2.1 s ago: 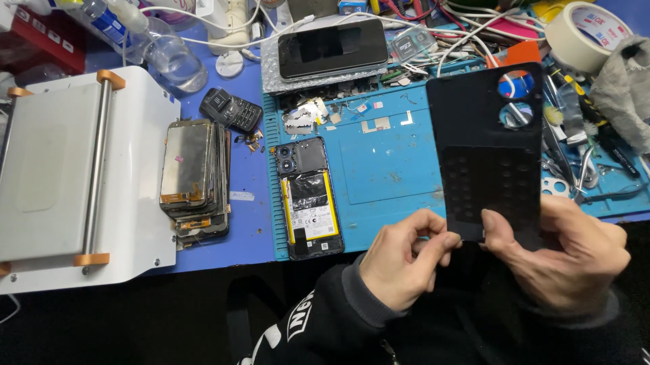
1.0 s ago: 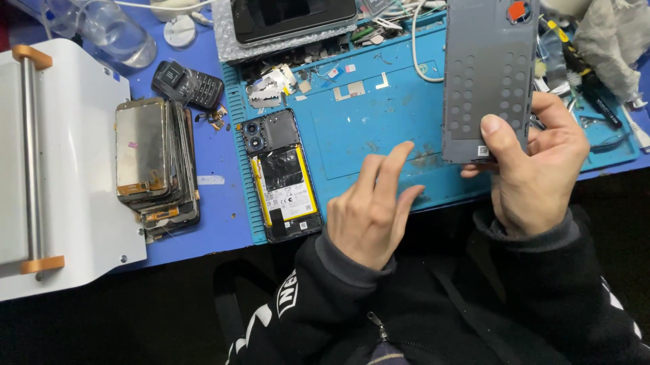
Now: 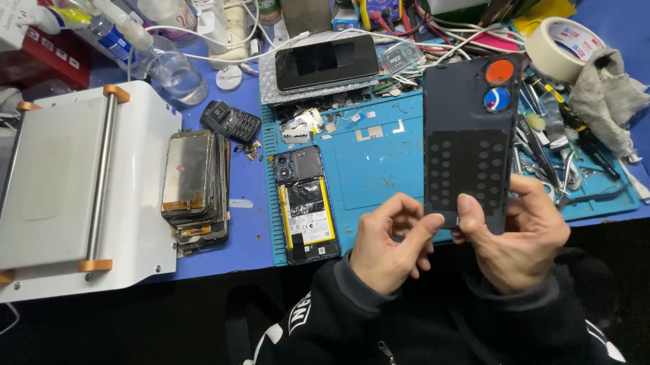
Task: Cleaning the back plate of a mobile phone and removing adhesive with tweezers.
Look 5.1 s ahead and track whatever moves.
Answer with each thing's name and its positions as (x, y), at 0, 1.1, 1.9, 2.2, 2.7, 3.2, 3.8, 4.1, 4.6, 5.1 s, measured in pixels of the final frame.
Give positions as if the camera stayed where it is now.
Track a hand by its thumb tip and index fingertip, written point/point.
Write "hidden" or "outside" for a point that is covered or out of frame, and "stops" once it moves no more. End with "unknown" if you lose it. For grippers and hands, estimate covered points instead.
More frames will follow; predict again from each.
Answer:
dark phone back plate: (469, 144) (445, 154) (486, 135) (484, 131) (484, 137) (473, 139) (495, 132) (480, 138) (469, 142) (490, 126)
left hand: (438, 222)/(431, 221) (435, 233)/(428, 239) (425, 211)/(438, 222) (433, 213)/(430, 221) (425, 216)/(433, 222) (429, 214)/(437, 224) (439, 226)/(432, 229) (449, 237)/(426, 211) (436, 224)/(433, 228) (433, 224)/(436, 217)
right hand: (467, 199)/(490, 174) (456, 202)/(480, 178) (481, 182)/(512, 162) (469, 186)/(505, 167) (468, 190)/(504, 170) (465, 192)/(502, 169) (482, 188)/(522, 167) (473, 193)/(510, 169) (465, 197)/(502, 168) (487, 176)/(517, 156)

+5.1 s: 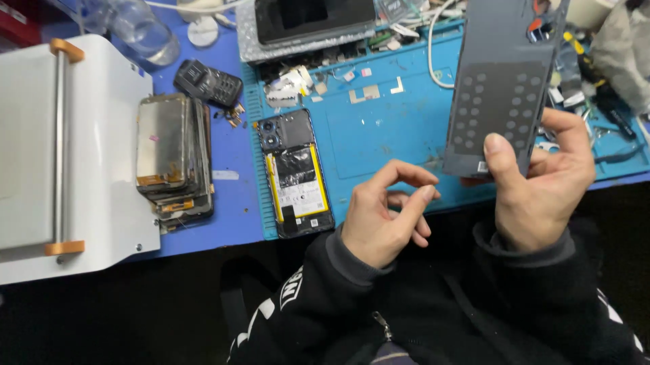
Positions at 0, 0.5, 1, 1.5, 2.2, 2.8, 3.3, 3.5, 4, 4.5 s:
dark phone back plate: (502, 79) (479, 92) (481, 93) (488, 93) (522, 220) (527, 238) (515, 245) (512, 248) (494, 240) (509, 237)
left hand: (431, 192)/(434, 185) (426, 183)/(433, 187) (426, 191)/(429, 190) (429, 195)/(437, 199) (401, 172)/(418, 178) (403, 179)/(405, 200) (434, 197)/(430, 187) (433, 195)/(430, 192) (419, 184)/(416, 194) (410, 177)/(423, 183)
right hand: (494, 138)/(528, 114) (468, 149)/(507, 124) (468, 152)/(509, 125) (477, 153)/(520, 128) (581, 218)/(567, 200) (577, 231)/(563, 211) (573, 240)/(556, 219) (566, 244)/(551, 222) (544, 240)/(526, 219) (576, 229)/(560, 210)

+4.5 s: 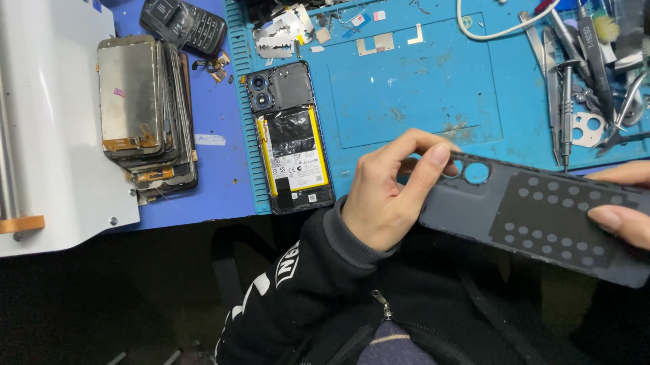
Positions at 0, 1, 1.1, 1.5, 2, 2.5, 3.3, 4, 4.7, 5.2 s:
dark phone back plate: (530, 216) (449, 193) (449, 194) (445, 190) (452, 192) (451, 198) (445, 194) stops
left hand: (435, 150)/(447, 156) (453, 168)/(457, 162) (453, 169)/(456, 162) (447, 163)/(454, 146) (457, 164)/(456, 151) (457, 168)/(456, 151) (453, 163)/(459, 146) (454, 169)/(450, 161) (452, 164)/(448, 152) (450, 168)/(449, 163)
right hand: (598, 205)/(582, 183) (474, 116)/(469, 123) (475, 117)/(468, 122) (487, 111)/(474, 111) (474, 113)/(474, 112) (475, 117)/(477, 117) (483, 121)/(485, 122) (479, 120)/(482, 110) (464, 135)/(488, 124) (515, 107)/(520, 127)

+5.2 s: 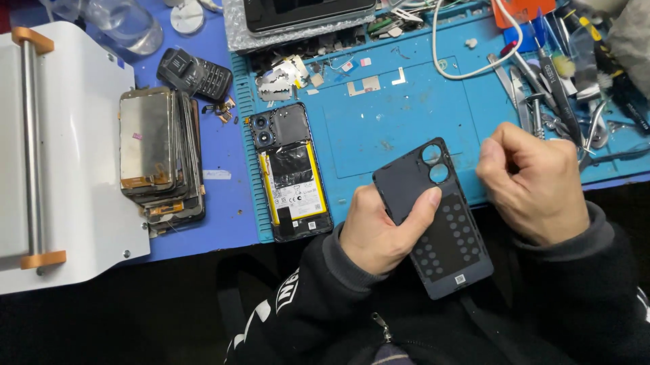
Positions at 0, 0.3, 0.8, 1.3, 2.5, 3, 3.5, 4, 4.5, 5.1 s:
left hand: (435, 196)/(435, 192) (439, 196)/(440, 181) (441, 197)/(439, 174) (441, 196)/(436, 181) (441, 196)/(438, 165) (439, 198)/(432, 182) (435, 196)/(430, 188) (432, 194)/(429, 188) (434, 195)/(429, 183) (431, 200)/(427, 182)
right hand: (488, 141)/(494, 158) (469, 154)/(469, 135) (452, 154)/(458, 151) (456, 151)/(460, 147) (459, 155)/(465, 149) (453, 156)/(457, 148) (480, 146)/(488, 129) (461, 153)/(463, 138) (445, 166)/(447, 147) (435, 173)/(450, 162)

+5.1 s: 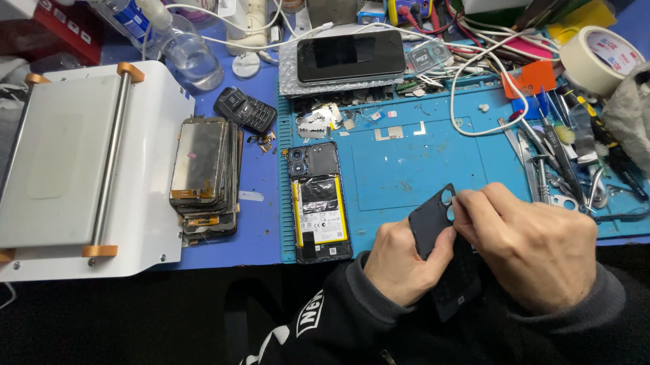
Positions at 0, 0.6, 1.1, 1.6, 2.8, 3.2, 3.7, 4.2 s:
black metal tweezers: (560, 154) (560, 154) (569, 160) (585, 188) (504, 190) (504, 196) (515, 218) (500, 180)
left hand: (453, 235)/(449, 219) (457, 241)/(452, 240) (453, 241)/(454, 226) (442, 227)/(449, 203) (445, 224)/(445, 198) stops
right hand: (458, 212)/(472, 204) outside (577, 179)/(594, 168) (594, 197)/(604, 184) (487, 196)/(501, 196) (483, 199)/(494, 200) (481, 223)/(477, 210) (494, 183)/(497, 194)

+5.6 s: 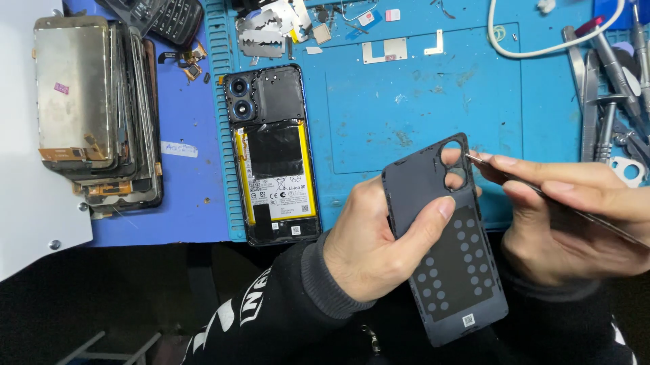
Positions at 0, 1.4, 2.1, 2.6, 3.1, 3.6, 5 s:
black metal tweezers: (564, 203) (552, 211) (570, 209) (556, 215) (554, 215) (567, 208) (560, 203)
right hand: (509, 169)/(518, 162) (503, 164)/(513, 173) (518, 167)/(511, 168) (503, 165)/(521, 171) (500, 179)/(529, 182) (527, 178)/(532, 170) (501, 184)/(494, 166)

